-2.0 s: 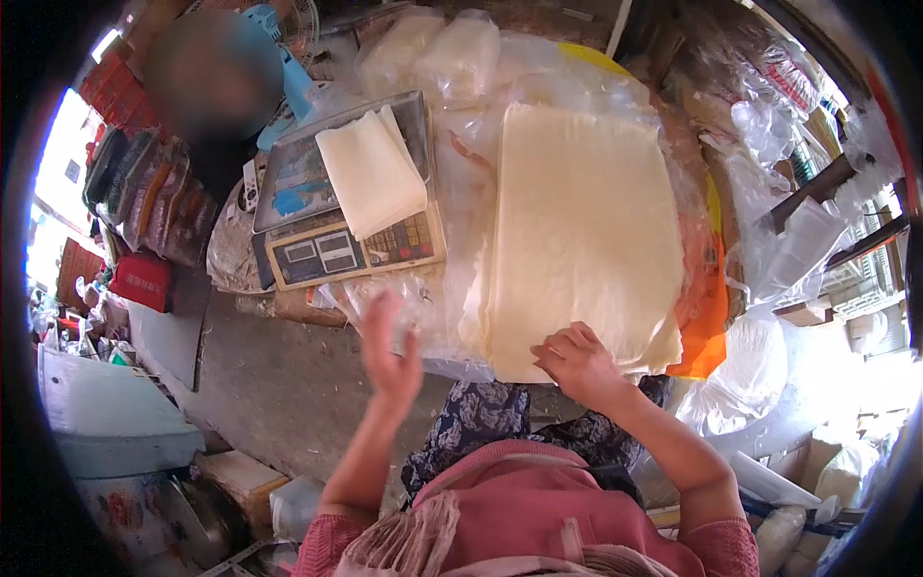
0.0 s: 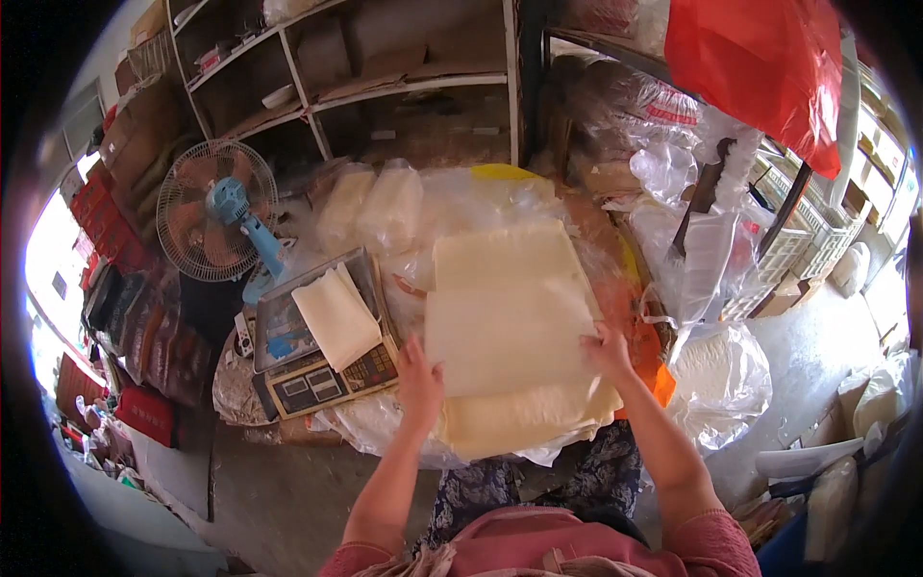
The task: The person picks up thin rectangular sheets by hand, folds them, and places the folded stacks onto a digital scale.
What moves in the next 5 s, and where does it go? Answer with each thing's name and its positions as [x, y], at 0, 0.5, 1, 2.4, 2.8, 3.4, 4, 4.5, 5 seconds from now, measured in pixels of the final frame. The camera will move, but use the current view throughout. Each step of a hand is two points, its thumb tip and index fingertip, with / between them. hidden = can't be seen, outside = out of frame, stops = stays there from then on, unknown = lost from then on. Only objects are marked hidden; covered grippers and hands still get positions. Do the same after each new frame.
thin cream rectangular sheet: [512, 340] [494, 351] [465, 340] [525, 353] [516, 353] [335, 298] [343, 304] stops
left hand: [442, 362]/[426, 344] [472, 402]/[465, 368] [413, 359]/[405, 338] [503, 362]/[479, 334] [506, 364]/[484, 339] [334, 313]/[303, 292] [334, 317]/[319, 298] [442, 421]/[416, 402] [455, 452]/[416, 405]
right hand: [581, 343]/[583, 330] [531, 370]/[526, 348] [518, 393]/[498, 373] [552, 341]/[564, 313] [564, 343]/[580, 319] [507, 372]/[506, 350] [534, 437]/[525, 413] [553, 434]/[534, 426] [498, 442]/[499, 431]

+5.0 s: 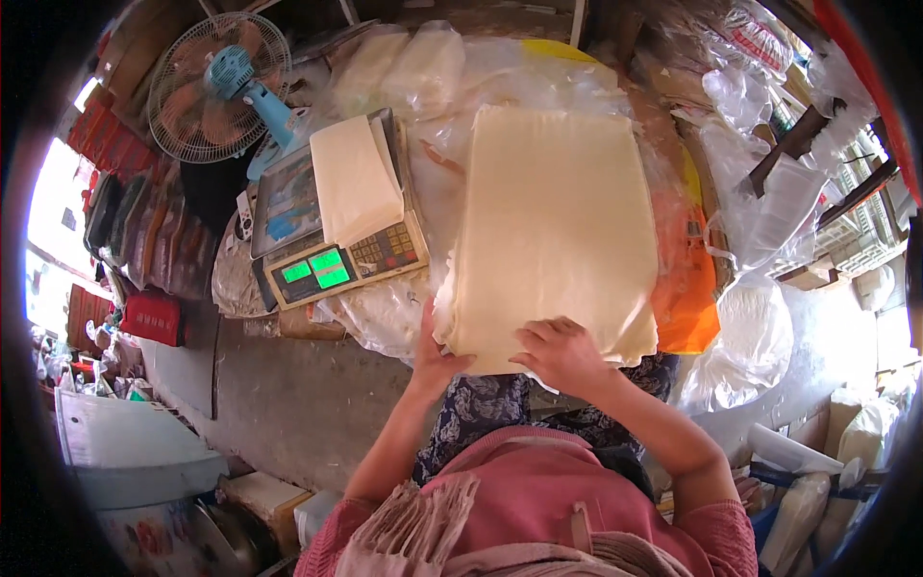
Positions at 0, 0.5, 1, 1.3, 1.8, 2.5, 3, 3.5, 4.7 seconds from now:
thin cream rectangular sheet: [558, 234] [551, 231] [591, 234] [591, 234] [591, 234] [591, 234] [591, 234] [591, 234] [553, 222]
clear plastic bag of folded sheets: hidden hidden hidden outside outside outside outside [781, 544] hidden
left hand: [473, 358]/[433, 297] [469, 352]/[450, 311] [492, 302]/[493, 280] [560, 306]/[578, 280] [588, 293]/[602, 255] [584, 287]/[599, 255] [578, 282]/[588, 248] [568, 289]/[585, 261] [504, 346]/[495, 310]
right hand: [525, 355]/[528, 341] [522, 334]/[524, 324] [556, 339]/[564, 332] [679, 540]/[683, 540] outside outside outside [740, 537]/[735, 535] [563, 301]/[567, 278]

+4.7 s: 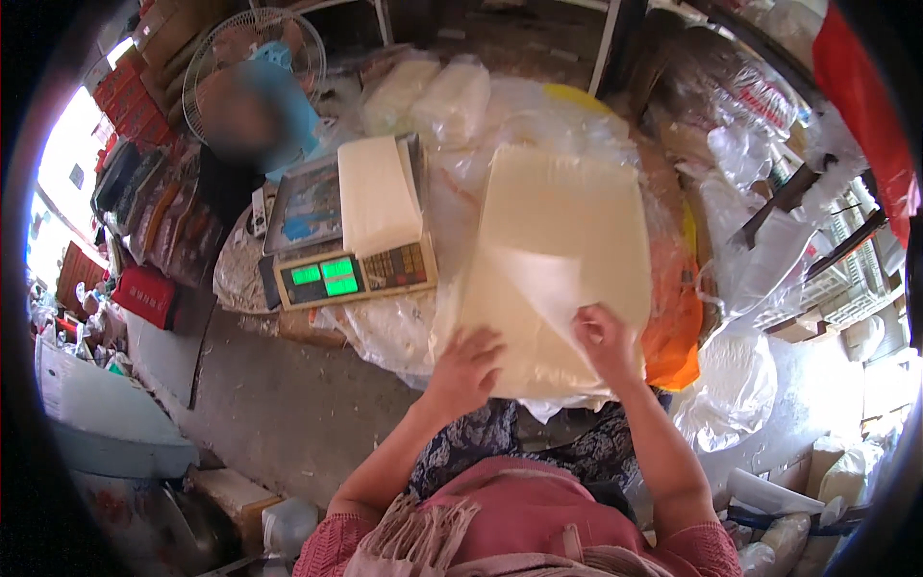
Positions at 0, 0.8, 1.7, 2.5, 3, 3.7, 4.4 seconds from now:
thin cream rectangular sheet: [560, 260] [575, 272] [543, 267] [559, 289] [544, 307] [550, 294] [505, 255]
left hand: [502, 371]/[496, 336] [496, 326]/[488, 301] [520, 319]/[506, 272] [485, 301]/[476, 270] [492, 321]/[477, 284] [508, 284]/[487, 255] [494, 295]/[460, 245]
right hand: [562, 333]/[568, 312] [589, 379]/[573, 355] [610, 245]/[618, 222] [558, 326]/[545, 286] [595, 332]/[596, 315] [599, 309]/[608, 301] [552, 342]/[560, 312]

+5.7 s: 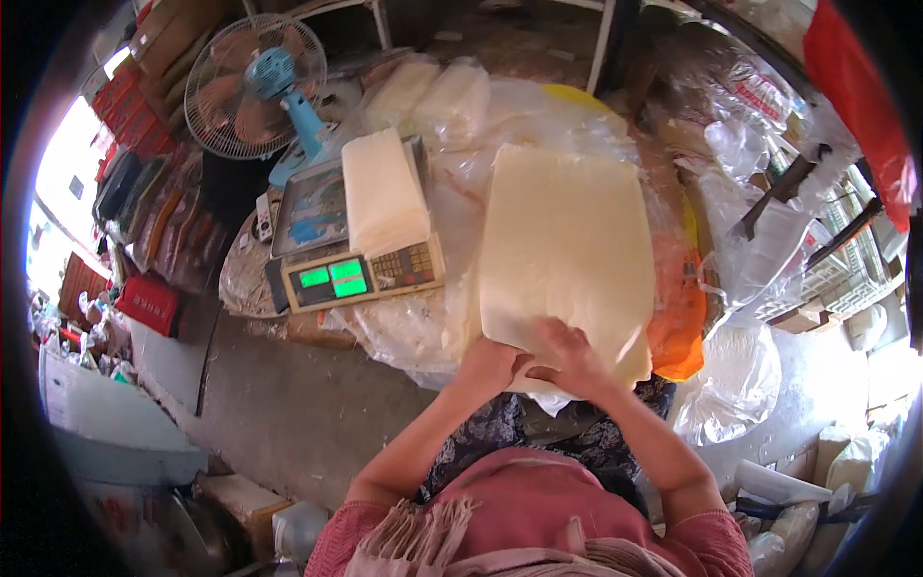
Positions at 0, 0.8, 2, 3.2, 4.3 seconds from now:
thin cream rectangular sheet: [565, 252] [584, 262] [589, 273] [560, 286] [376, 178]
left hand: [518, 363]/[516, 342] [496, 346]/[505, 341] [487, 307]/[482, 271] [512, 281]/[494, 258] [371, 199]/[357, 170]
right hand: [540, 357]/[543, 325] [594, 371]/[581, 357] [551, 309]/[539, 273] [604, 298]/[612, 287] [571, 354]/[573, 332]

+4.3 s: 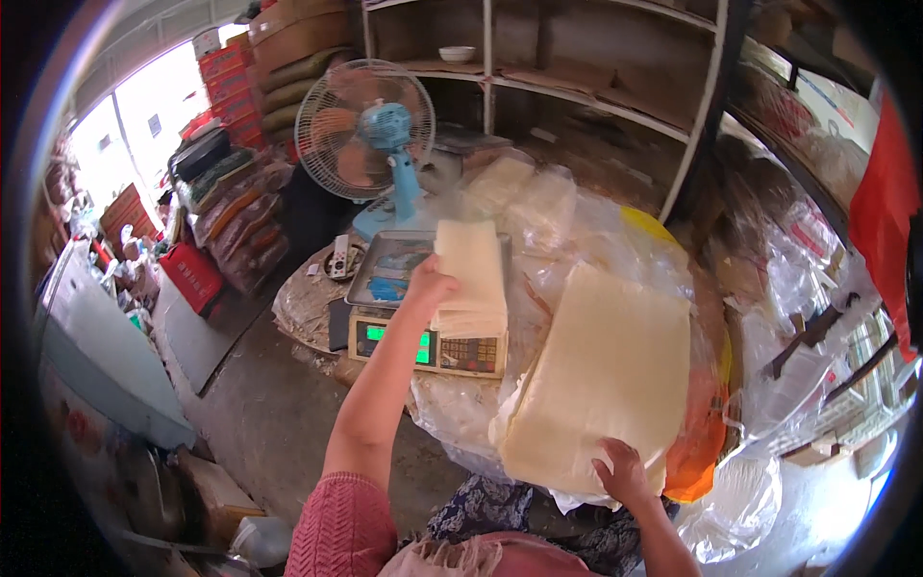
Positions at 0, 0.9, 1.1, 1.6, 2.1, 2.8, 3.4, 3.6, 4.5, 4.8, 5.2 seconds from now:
thin cream rectangular sheet: [606, 375] [606, 375] [606, 375] [619, 385] [618, 375] [624, 388] [616, 402] [607, 416] [620, 404] [583, 414] [595, 416]
left hand: [457, 283]/[449, 252] [510, 446]/[505, 409] [508, 452]/[501, 414] [535, 468]/[544, 456] [559, 474]/[564, 450] [537, 441]/[557, 422] [513, 453]/[511, 451] [527, 418]/[523, 406] [538, 429]/[552, 409] [520, 419]/[492, 368] [555, 431]/[559, 394]
right hand: [596, 462]/[603, 443] [545, 510]/[560, 458] [554, 481]/[556, 474] [574, 453]/[578, 458] [579, 458]/[582, 441] [619, 485]/[610, 463] [650, 530]/[654, 521] [673, 432]/[677, 434] [585, 431]/[591, 395] [618, 470]/[607, 452] [624, 442]/[635, 424]

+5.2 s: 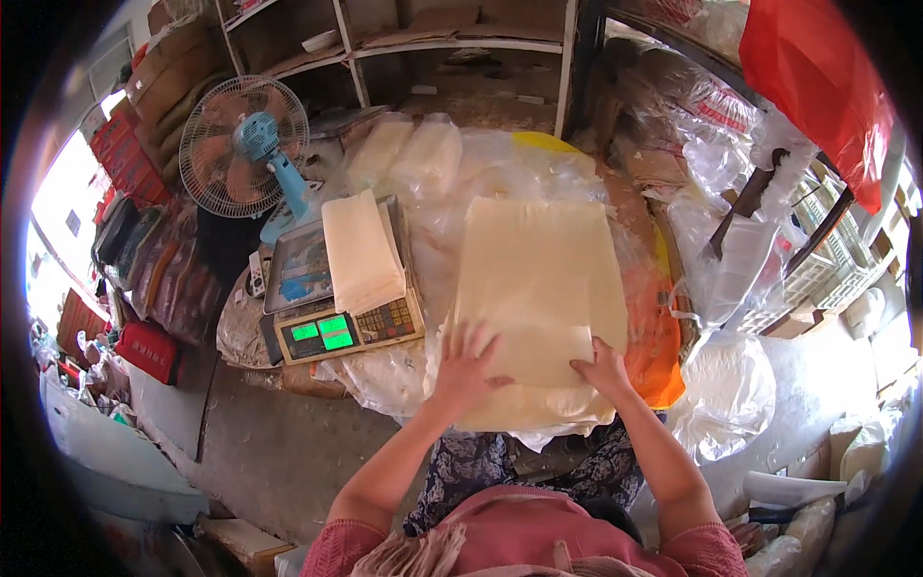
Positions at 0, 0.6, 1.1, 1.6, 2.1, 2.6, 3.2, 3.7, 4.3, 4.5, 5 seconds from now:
thin cream rectangular sheet: [528, 346] [529, 338] [536, 326] [468, 256] [364, 242] stops
thin cream rectangular sheet: hidden [509, 312] [509, 312] [509, 312] [509, 312] [509, 312] [509, 312] [509, 312] [521, 296] [528, 304] [566, 232]
left hand: [497, 373]/[486, 334] [484, 335]/[468, 312] [510, 339]/[497, 316] [454, 315]/[427, 270] [354, 270]/[341, 250] [355, 273]/[337, 247] [464, 410]/[443, 368] [462, 420]/[430, 371] [499, 385]/[471, 351] [480, 399]/[462, 366] [519, 387]/[505, 349]
right hand: [575, 363]/[582, 343] [587, 349]/[595, 345] [575, 335]/[592, 303] [497, 308]/[504, 267] [507, 344]/[505, 313] [497, 395]/[472, 383] [584, 422]/[564, 408] [483, 405]/[484, 400] [514, 382]/[512, 373] [569, 337]/[563, 331] [621, 247]/[614, 235]

